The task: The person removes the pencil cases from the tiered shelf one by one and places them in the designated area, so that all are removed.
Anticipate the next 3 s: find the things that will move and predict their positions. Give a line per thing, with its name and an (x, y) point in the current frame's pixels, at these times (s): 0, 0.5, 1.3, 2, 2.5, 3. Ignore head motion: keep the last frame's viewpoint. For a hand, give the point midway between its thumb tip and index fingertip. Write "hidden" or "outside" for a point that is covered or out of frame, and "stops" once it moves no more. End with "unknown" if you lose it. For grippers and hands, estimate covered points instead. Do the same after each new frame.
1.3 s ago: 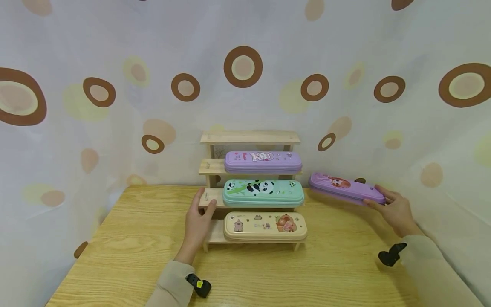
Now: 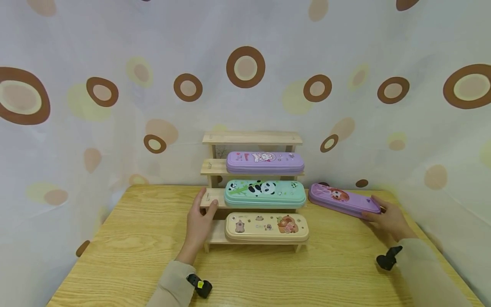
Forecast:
right hand: (367, 201) (371, 190) (342, 176) (312, 168) (298, 163) (292, 161)

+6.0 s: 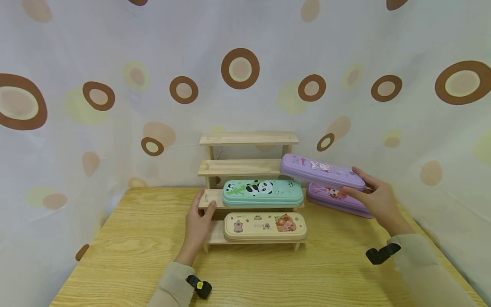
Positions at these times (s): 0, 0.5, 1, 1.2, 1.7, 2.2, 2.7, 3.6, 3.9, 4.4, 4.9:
lavender pencil case with bunny picture: (322, 172) (336, 177) (347, 188) (348, 192) (347, 203) (345, 215) (345, 218) stops
right hand: (350, 177) (364, 183) (375, 192) (376, 196) (375, 207) (372, 213) (372, 218) (374, 213) (372, 210) (351, 204) (331, 197)

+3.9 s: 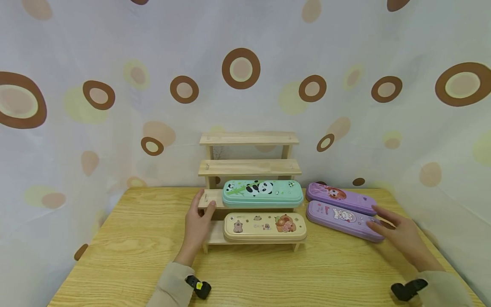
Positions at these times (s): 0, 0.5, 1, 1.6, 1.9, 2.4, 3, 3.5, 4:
mint green panda pencil case: (263, 193) (263, 193) (263, 193) (263, 193) (263, 193) (263, 193) (266, 193) (273, 194) (282, 195)
right hand: (372, 211) (351, 204) (331, 198) (310, 192) (300, 190) (293, 188) (293, 190) (300, 191) (309, 193)

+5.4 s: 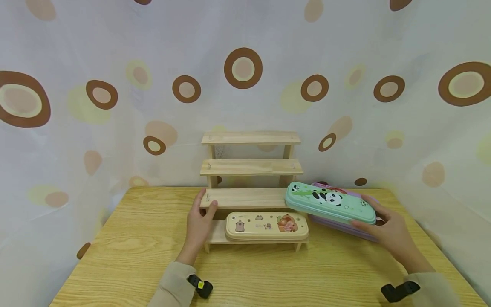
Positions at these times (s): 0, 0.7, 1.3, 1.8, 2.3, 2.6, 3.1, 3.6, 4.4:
mint green panda pencil case: (330, 204) (354, 211) (358, 227) (357, 236) stops
right hand: (358, 205) (383, 215) (387, 227) (383, 235) (381, 241) (379, 241) (379, 239) (375, 228) (343, 224)

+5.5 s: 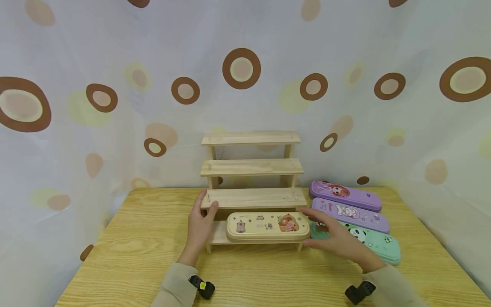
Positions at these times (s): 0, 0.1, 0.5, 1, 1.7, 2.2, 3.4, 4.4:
cream cartoon pencil case: (268, 226) (268, 226) (268, 226) (271, 225) (285, 232) (303, 237) (352, 263) (356, 274)
right hand: (304, 221) (302, 221) (294, 222) (295, 222) (309, 228) (330, 234) (380, 258) (382, 270)

